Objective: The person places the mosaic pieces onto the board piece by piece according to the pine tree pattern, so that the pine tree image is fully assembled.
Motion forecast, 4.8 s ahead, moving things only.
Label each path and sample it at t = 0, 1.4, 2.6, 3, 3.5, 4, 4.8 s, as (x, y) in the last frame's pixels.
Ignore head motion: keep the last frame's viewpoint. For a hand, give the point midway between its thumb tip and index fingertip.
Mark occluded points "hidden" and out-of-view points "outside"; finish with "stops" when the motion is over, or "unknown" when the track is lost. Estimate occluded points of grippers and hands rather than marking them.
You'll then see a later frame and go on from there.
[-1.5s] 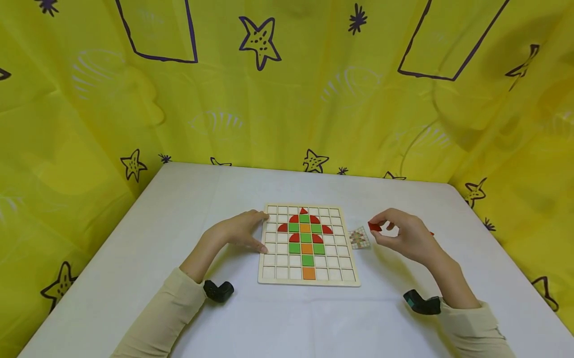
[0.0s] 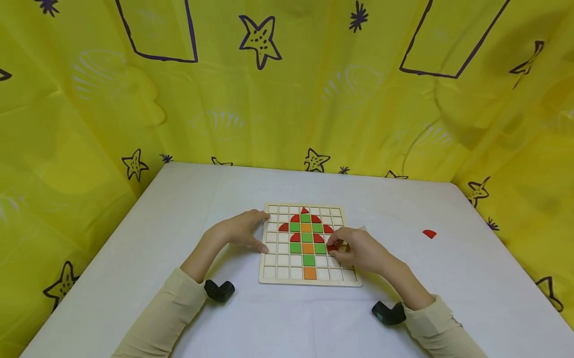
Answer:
red quarter-circle mosaic piece: (430, 234) (430, 234) (430, 234) (430, 233) (431, 234) (428, 229) (405, 217)
right hand: (334, 253) (402, 213) (436, 231) (435, 235) (436, 238) (433, 234) (412, 222)

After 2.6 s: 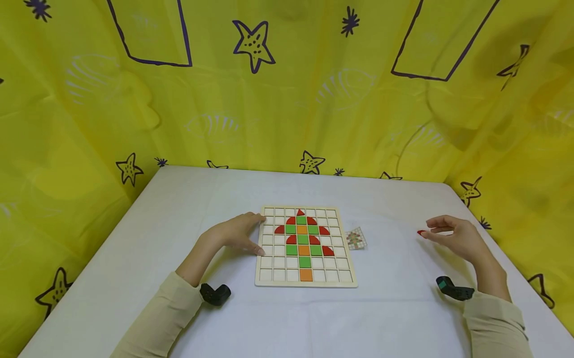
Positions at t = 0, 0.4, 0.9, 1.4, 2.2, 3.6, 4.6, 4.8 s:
red quarter-circle mosaic piece: (422, 233) (423, 233) (424, 233) (421, 229) (398, 217) (342, 227) (287, 246) (282, 249)
right hand: (429, 231) (429, 235) (430, 238) (426, 234) (406, 223) (352, 231) (297, 250) (291, 252)

